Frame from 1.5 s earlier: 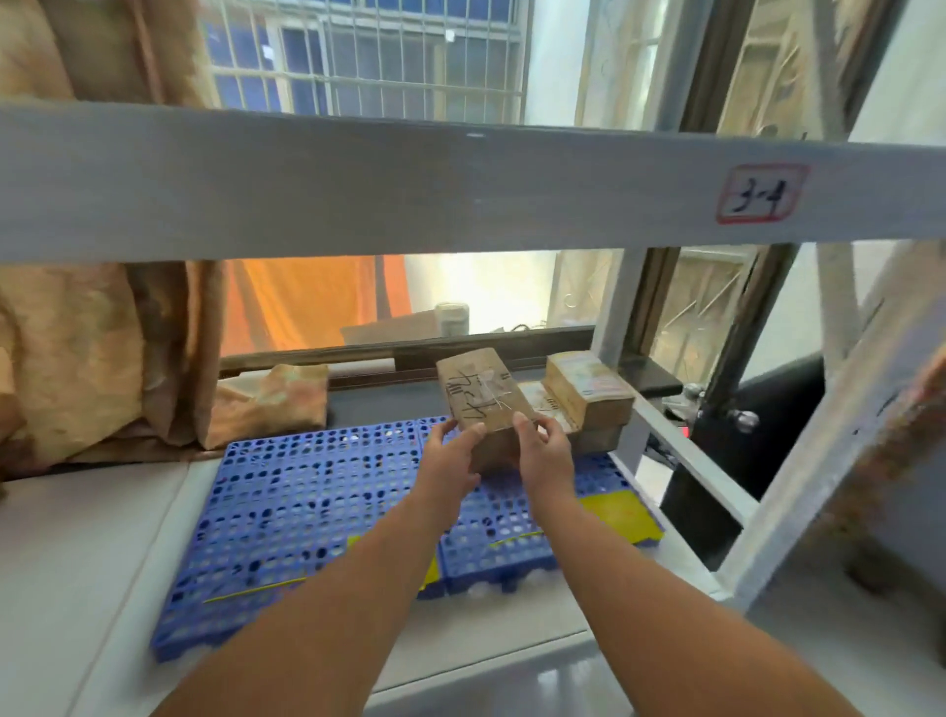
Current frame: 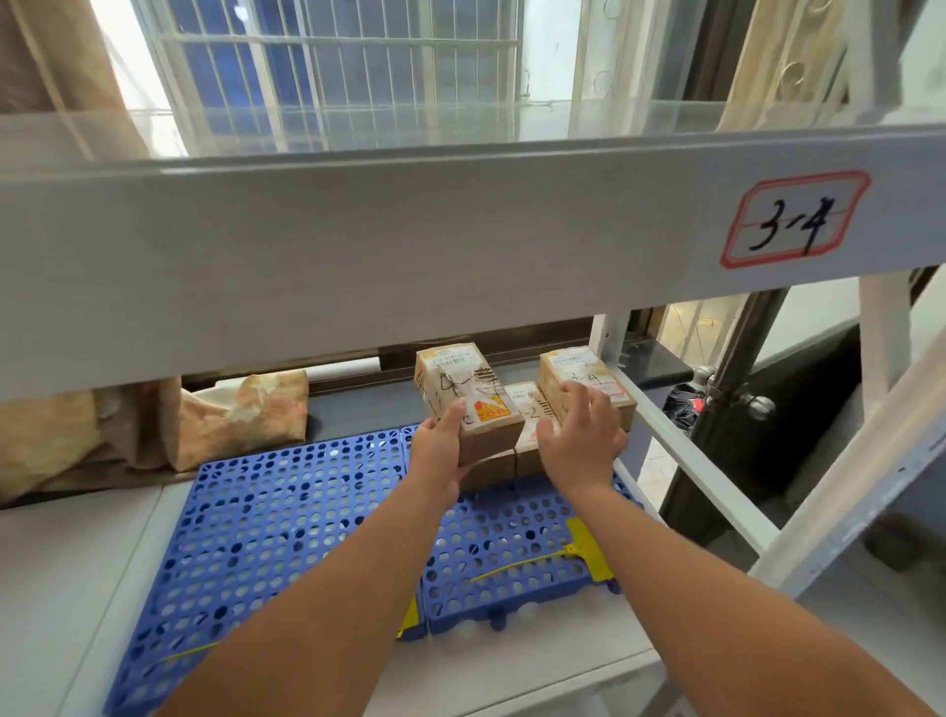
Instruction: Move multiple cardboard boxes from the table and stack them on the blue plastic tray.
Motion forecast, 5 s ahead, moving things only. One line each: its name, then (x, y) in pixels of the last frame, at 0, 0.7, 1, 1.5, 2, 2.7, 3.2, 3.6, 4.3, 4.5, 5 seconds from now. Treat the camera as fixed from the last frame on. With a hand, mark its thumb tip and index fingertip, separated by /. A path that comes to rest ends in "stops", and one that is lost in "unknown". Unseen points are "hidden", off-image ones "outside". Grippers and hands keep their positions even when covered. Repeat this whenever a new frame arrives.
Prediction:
small cardboard box with scribbled label: (467, 396) (533, 404) (536, 404) (534, 398) stops
small cardboard box with white 4-4 label: outside outside outside outside outside outside outside outside outside outside (18, 530)
left hand: (466, 404)/(461, 413) (519, 388)/(487, 395) (524, 394)/(502, 393) (526, 392)/(503, 390) (486, 414)/(483, 392) (187, 525)/(196, 496) outside outside outside outside (6, 530)/(38, 503)
right hand: (547, 413)/(559, 387) (604, 415)/(586, 401) (605, 413)/(585, 400) (604, 415)/(586, 398) (523, 412)/(506, 393) (233, 515)/(213, 499) outside outside outside outside (57, 522)/(89, 494)

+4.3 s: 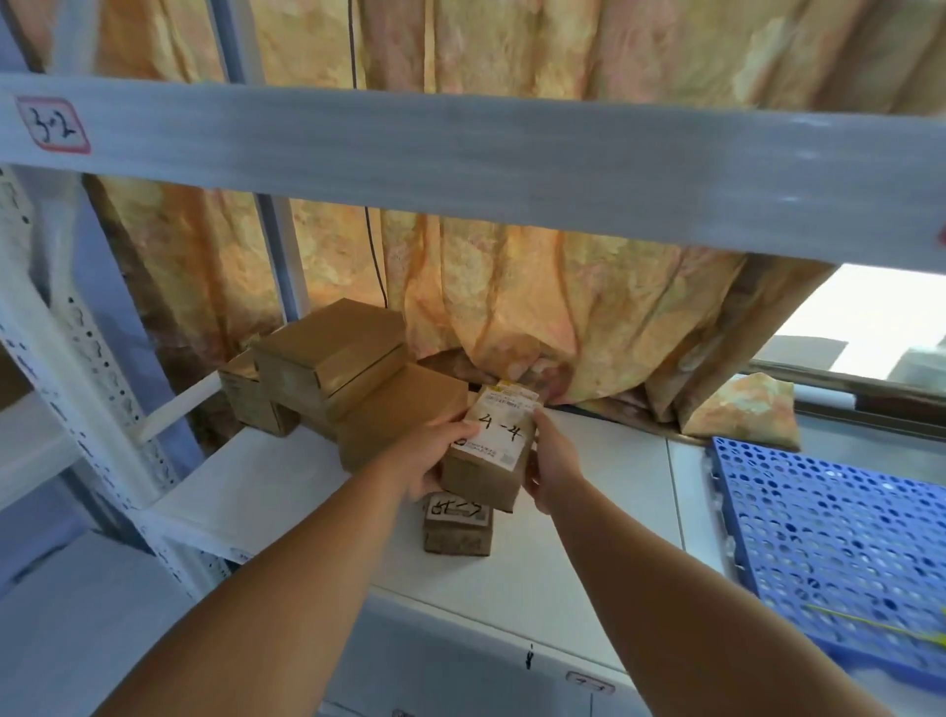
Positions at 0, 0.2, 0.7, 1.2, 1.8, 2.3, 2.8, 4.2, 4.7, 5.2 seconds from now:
small cardboard box with white 4-4 label: (492, 444) (546, 428) (816, 455) outside outside outside outside stops
small taped cardboard box with black writing: (458, 525) (458, 525) (458, 525) (458, 525) (458, 525) (458, 525) (458, 525) (458, 525) (458, 525) (468, 502)
left hand: (480, 429)/(483, 406) (537, 422)/(523, 408) (805, 452)/(793, 436) outside outside outside outside (763, 457)/(767, 459) (480, 466)/(460, 459) (449, 494)/(439, 507)
right hand: (530, 411)/(515, 427) (561, 418)/(550, 416) (836, 461)/(814, 444) outside outside outside outside (811, 477)/(784, 473) (531, 508)/(527, 490) (488, 521)/(494, 513)

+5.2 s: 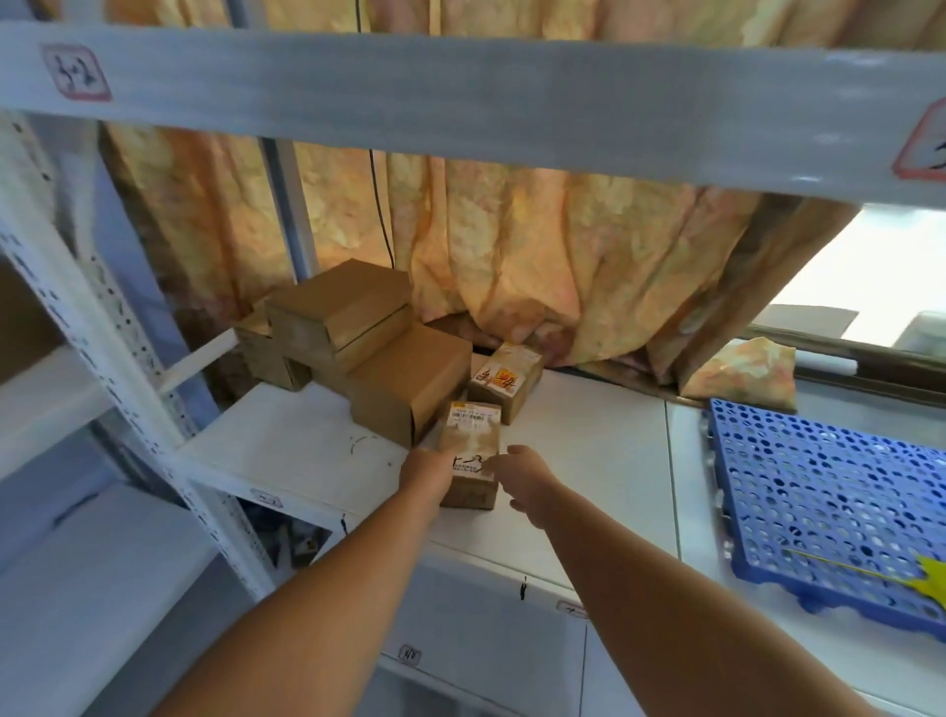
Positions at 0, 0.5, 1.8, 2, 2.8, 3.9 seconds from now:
small taped cardboard box with black writing: (470, 451) (574, 434) outside outside outside outside
left hand: (452, 443)/(443, 456) (559, 442)/(540, 432) outside outside outside outside
right hand: (487, 466)/(494, 460) (588, 443)/(594, 427) outside outside outside outside

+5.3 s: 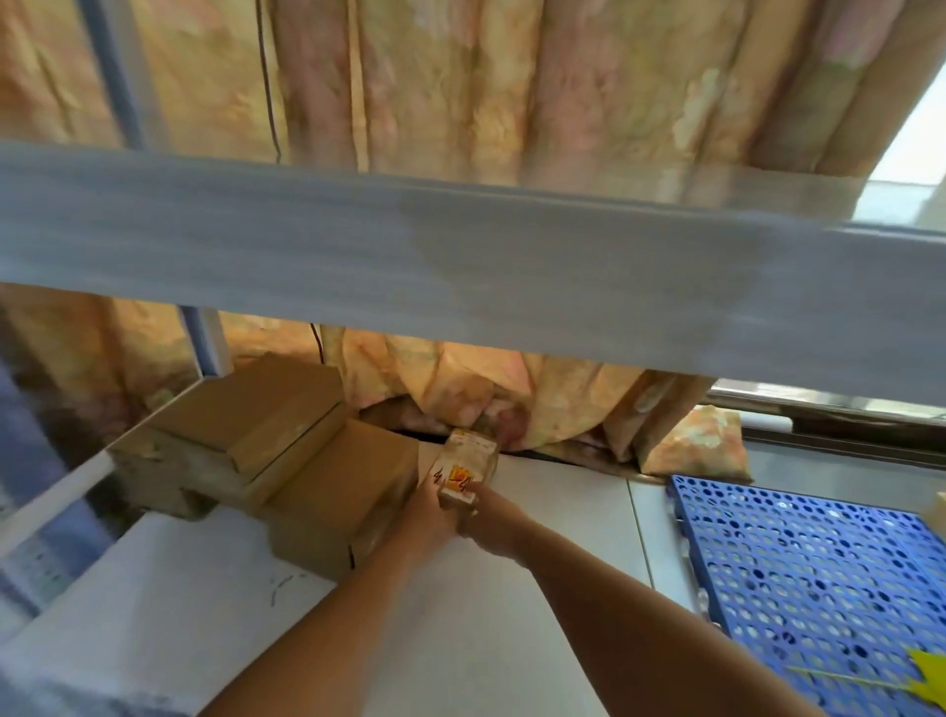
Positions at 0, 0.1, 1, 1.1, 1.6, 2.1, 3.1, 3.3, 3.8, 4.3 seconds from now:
small cardboard box with orange sticker: (464, 467) (463, 468) (476, 470) (479, 471) (475, 468) (459, 472) (498, 515) (523, 502) (720, 483) outside
left hand: (455, 506)/(435, 471) (463, 502)/(436, 472) (485, 489)/(464, 494) (488, 487)/(476, 495) (475, 498)/(470, 493) (452, 505)/(432, 500) (500, 514)/(467, 514) (522, 500)/(503, 496) (732, 516)/(706, 487) outside
right hand: (457, 520)/(457, 490) (457, 515)/(459, 487) (491, 502)/(508, 485) (501, 502)/(514, 470) (489, 500)/(505, 463) (461, 516)/(476, 500) (514, 512)/(513, 526) (544, 505)/(538, 519) (748, 504)/(740, 505) outside

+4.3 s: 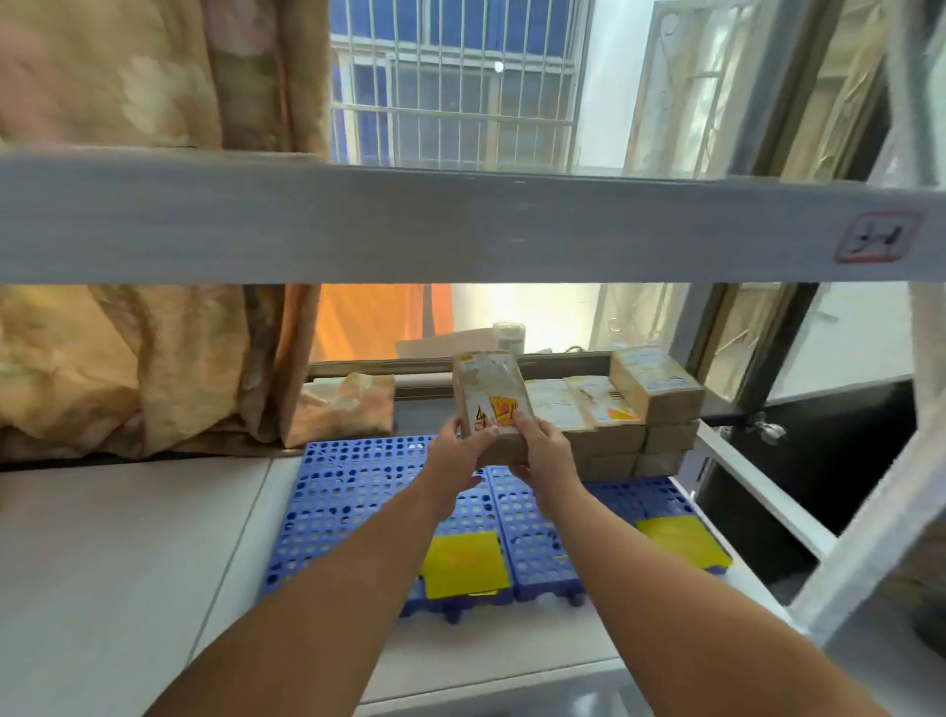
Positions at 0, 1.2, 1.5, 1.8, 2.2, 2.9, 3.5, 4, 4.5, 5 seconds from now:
small cardboard box with orange sticker: (492, 404) (607, 388) (615, 393) (607, 386) stops
left hand: (501, 422)/(483, 413) (605, 411)/(597, 371) (617, 409)/(610, 375) (616, 411)/(609, 373) (591, 422)/(580, 376) (291, 483)/(291, 458) outside outside outside outside
right hand: (515, 414)/(509, 421) (659, 374)/(670, 363) (674, 380)/(669, 376) (675, 379)/(666, 376) (655, 376)/(653, 365) (359, 465)/(347, 449) outside outside outside outside

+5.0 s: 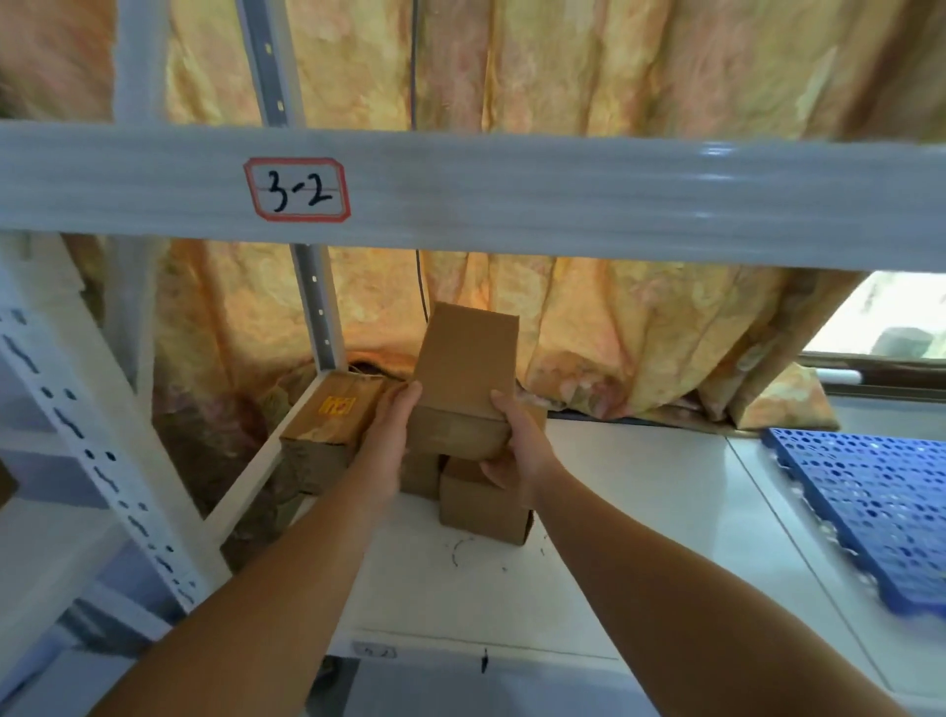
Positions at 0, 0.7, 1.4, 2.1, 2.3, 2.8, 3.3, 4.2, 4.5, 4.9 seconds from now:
large plain cardboard box: (464, 378) (776, 414) (897, 468) (855, 459) (853, 453) (848, 447) (852, 447) (870, 444) stops
left hand: (421, 379)/(418, 384) (796, 423)/(775, 425) (944, 478)/(909, 480) (890, 462)/(833, 456) (879, 452)/(824, 452) (855, 445)/(812, 459) (881, 443)/(814, 456) (816, 455)/(785, 425) (667, 456)/(650, 451) (501, 456)/(479, 446)
right hand: (485, 390)/(485, 399) (893, 432)/(868, 438) outside outside/(939, 444) (935, 458)/(918, 438) (934, 451)/(917, 431) (941, 454)/(919, 432) (897, 442)/(865, 440) (744, 477)/(709, 477) (553, 481)/(553, 448)

